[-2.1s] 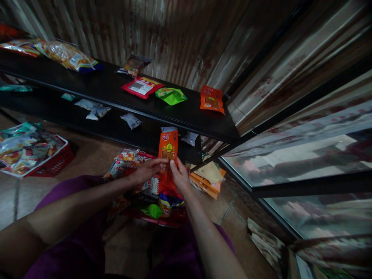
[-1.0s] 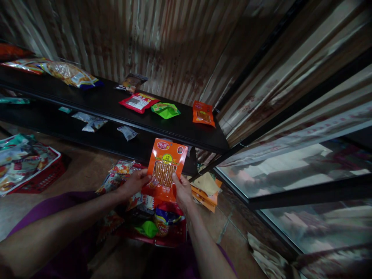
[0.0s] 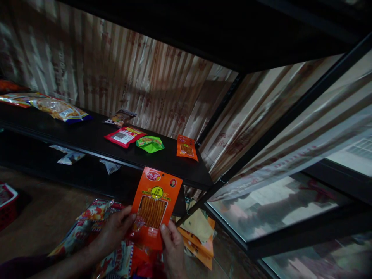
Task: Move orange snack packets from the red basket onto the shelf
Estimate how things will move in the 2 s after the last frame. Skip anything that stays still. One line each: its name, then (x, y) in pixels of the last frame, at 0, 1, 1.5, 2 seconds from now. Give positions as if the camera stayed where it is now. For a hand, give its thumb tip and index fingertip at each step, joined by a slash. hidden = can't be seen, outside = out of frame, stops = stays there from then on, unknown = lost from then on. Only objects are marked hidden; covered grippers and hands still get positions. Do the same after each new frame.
orange snack packet: (154, 208) (190, 147) (187, 149) (187, 148)
left hand: (140, 212)/(141, 218) (186, 150)/(185, 146) (185, 153)/(183, 149) (184, 152)/(183, 149)
right hand: (161, 224)/(157, 218) (198, 152)/(199, 148) (195, 155)/(194, 153) (195, 155)/(193, 152)

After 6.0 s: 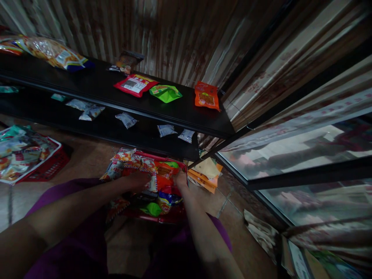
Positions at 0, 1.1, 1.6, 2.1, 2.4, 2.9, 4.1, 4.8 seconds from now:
orange snack packet: (166, 179) (168, 160) (158, 167) (161, 173) (160, 175) (158, 172) (157, 167) (163, 163)
left hand: (146, 188)/(152, 182) (161, 162)/(161, 161) (154, 157)/(152, 159) (154, 156)/(156, 160) (154, 153)/(157, 156) unknown
right hand: (174, 176)/(174, 171) (182, 172)/(185, 157) (180, 164)/(177, 164) (174, 161)/(171, 161) (173, 161)/(170, 161) (173, 161)/(170, 161) (168, 167)/(166, 163) (174, 163)/(174, 159)

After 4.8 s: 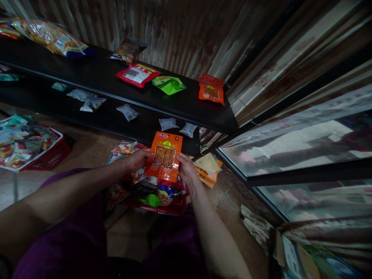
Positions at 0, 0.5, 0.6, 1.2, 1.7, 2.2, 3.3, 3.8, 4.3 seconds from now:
orange snack packet: (164, 157) (167, 156) (167, 155) (163, 146) (163, 146) (164, 146) (163, 147) stops
left hand: (155, 158)/(160, 152) (156, 167)/(163, 155) (156, 168)/(163, 154) (154, 161)/(159, 145) (154, 162)/(159, 145) (156, 162)/(160, 148) (157, 160)/(159, 150) (157, 157)/(157, 148) (158, 157)/(158, 149)
right hand: (175, 157)/(176, 153) (178, 156)/(178, 152) (178, 155)/(178, 151) (173, 162)/(172, 153) (172, 164)/(171, 153) stops

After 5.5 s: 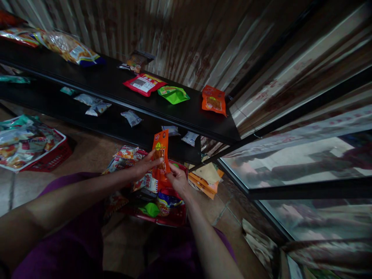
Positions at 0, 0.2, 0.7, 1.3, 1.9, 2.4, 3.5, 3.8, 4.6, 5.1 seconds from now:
orange snack packet: (161, 153) (159, 151) (162, 156) (161, 167) (164, 171) (165, 168) (166, 166) (166, 166) (161, 156) (162, 156)
right hand: (165, 174)/(162, 161) (163, 177)/(157, 164) (153, 180)/(151, 164) (181, 160)/(180, 158) (182, 161)/(182, 161) (182, 160)/(182, 160) (181, 160)/(182, 162) (181, 160)/(181, 161) (174, 168)/(173, 161) (174, 168)/(174, 161)

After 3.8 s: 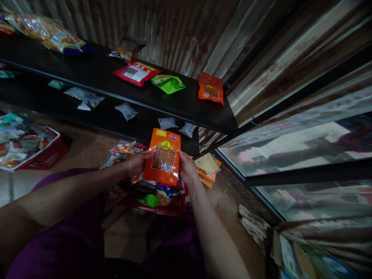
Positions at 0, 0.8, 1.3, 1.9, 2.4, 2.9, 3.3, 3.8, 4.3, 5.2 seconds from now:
orange snack packet: (163, 158) (158, 148) (159, 148) (160, 148) (160, 148) (161, 151) (163, 151) (163, 154) (168, 156) (167, 156)
left hand: (156, 155)/(161, 151) (151, 146)/(156, 142) (152, 148)/(156, 143) (153, 159)/(160, 144) (153, 159)/(159, 145) (158, 162)/(162, 148) (159, 166)/(164, 150) (160, 170)/(166, 152) (159, 170)/(166, 159) (157, 161)/(156, 160)
right hand: (178, 152)/(179, 153) (171, 159)/(170, 153) (171, 160)/(171, 153) (173, 160)/(173, 152) (173, 163)/(172, 151) (171, 163)/(172, 147) (167, 164)/(169, 147) (158, 164)/(167, 147) unknown

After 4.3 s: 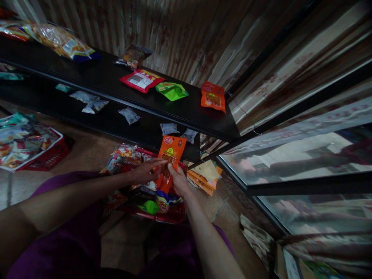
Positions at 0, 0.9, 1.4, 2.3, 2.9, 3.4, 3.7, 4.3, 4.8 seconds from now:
orange snack packet: (169, 162) (169, 162) (167, 156) (165, 157) (164, 160) (177, 157) (207, 126) (231, 84) (218, 97)
left hand: (160, 176)/(168, 164) (159, 167)/(157, 166) unknown

